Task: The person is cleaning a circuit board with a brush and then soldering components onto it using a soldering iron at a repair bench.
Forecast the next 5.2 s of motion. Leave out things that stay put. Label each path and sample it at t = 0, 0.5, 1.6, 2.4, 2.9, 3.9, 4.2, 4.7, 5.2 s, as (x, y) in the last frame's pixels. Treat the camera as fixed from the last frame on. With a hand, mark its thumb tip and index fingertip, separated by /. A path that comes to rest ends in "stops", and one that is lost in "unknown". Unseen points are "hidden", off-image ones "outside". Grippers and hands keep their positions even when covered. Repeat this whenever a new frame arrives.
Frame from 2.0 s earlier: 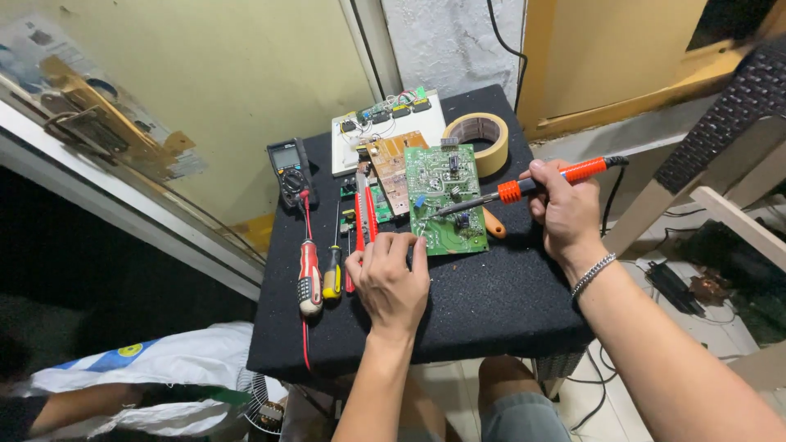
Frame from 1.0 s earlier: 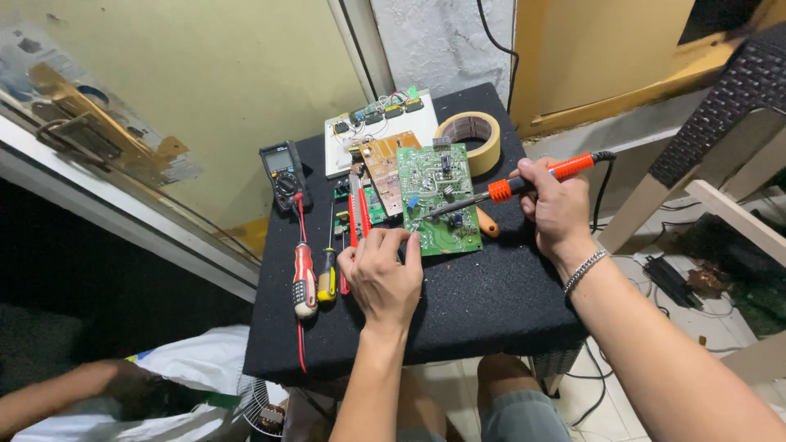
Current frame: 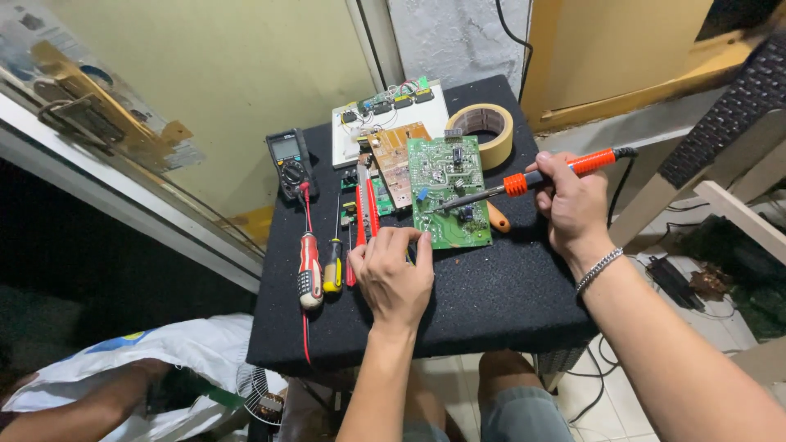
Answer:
orange-handled soldering iron: (528, 180) (530, 180) (512, 160) (502, 166) stops
left hand: (428, 235)/(423, 239) (429, 235)/(424, 240) (388, 230)/(389, 229) (392, 232)/(394, 232) (394, 233)/(395, 231) (396, 231)/(398, 228) (396, 229)/(399, 227) (385, 231)/(385, 222) (392, 234)/(395, 220)
right hand: (539, 153)/(531, 167) (542, 154)/(532, 168) (526, 124)/(517, 150) (515, 134)/(508, 156) (514, 134)/(509, 157) (515, 137)/(509, 160) (516, 137)/(509, 160) (514, 140)/(511, 162) (508, 138)/(503, 157)

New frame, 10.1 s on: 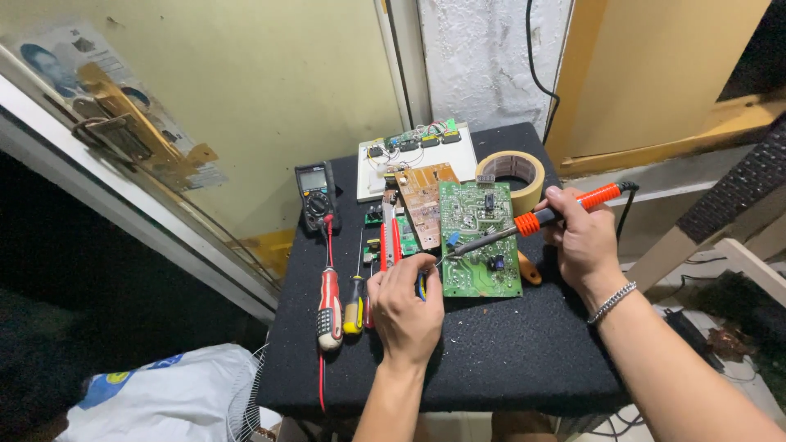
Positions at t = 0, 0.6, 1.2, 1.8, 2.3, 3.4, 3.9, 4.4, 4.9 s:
orange-handled soldering iron: (538, 219) (538, 218) (540, 218) (543, 217) (540, 218) (541, 217) (541, 218) (540, 219) (562, 210)
left hand: (433, 272)/(435, 262) (433, 271)/(437, 262) (432, 272)/(434, 261) (433, 273)/(435, 262) (434, 272)/(437, 263) (432, 273)/(432, 262) (432, 274)/(433, 263) (431, 273)/(432, 264) (416, 271)/(419, 260)
right hand: (552, 190)/(550, 210) (549, 189)/(540, 206) (553, 189)/(546, 210) (556, 188)/(550, 210) (553, 189)/(547, 210) (550, 187)/(540, 207) (552, 187)/(542, 207) (553, 189)/(546, 211) (584, 182)/(569, 201)

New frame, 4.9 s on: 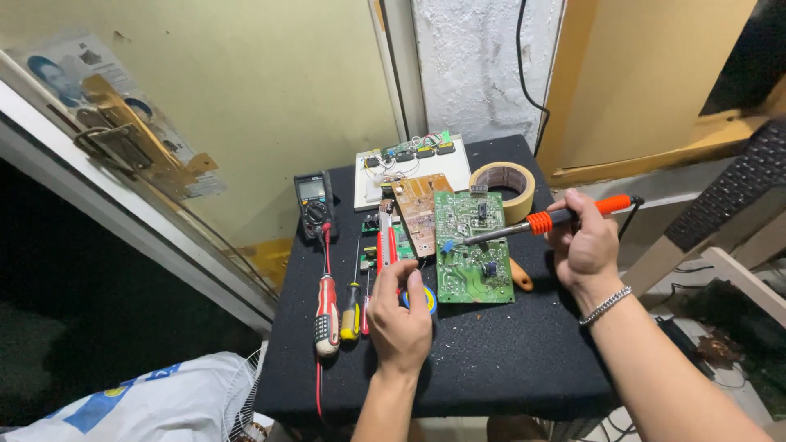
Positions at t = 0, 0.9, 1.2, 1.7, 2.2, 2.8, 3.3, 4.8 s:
orange-handled soldering iron: (551, 219) (562, 193) (564, 195) (551, 193) (535, 198) (515, 199) (501, 206) (567, 225)
blue and yellow solder wire spool: (421, 301) (408, 309) stops
left hand: (412, 276)/(414, 266) (480, 285)/(470, 278) (489, 276)/(482, 263) (484, 267)/(485, 267) (471, 264)/(476, 263) (483, 271)/(478, 271) (476, 274)/(468, 277) (470, 274)/(468, 274)
right hand: (571, 192)/(557, 210) (563, 208)/(565, 181) (548, 211)/(553, 182) (536, 211)/(534, 187) (516, 215)/(516, 188) (493, 255)/(500, 185) (497, 269)/(493, 198) (579, 200)/(574, 213)

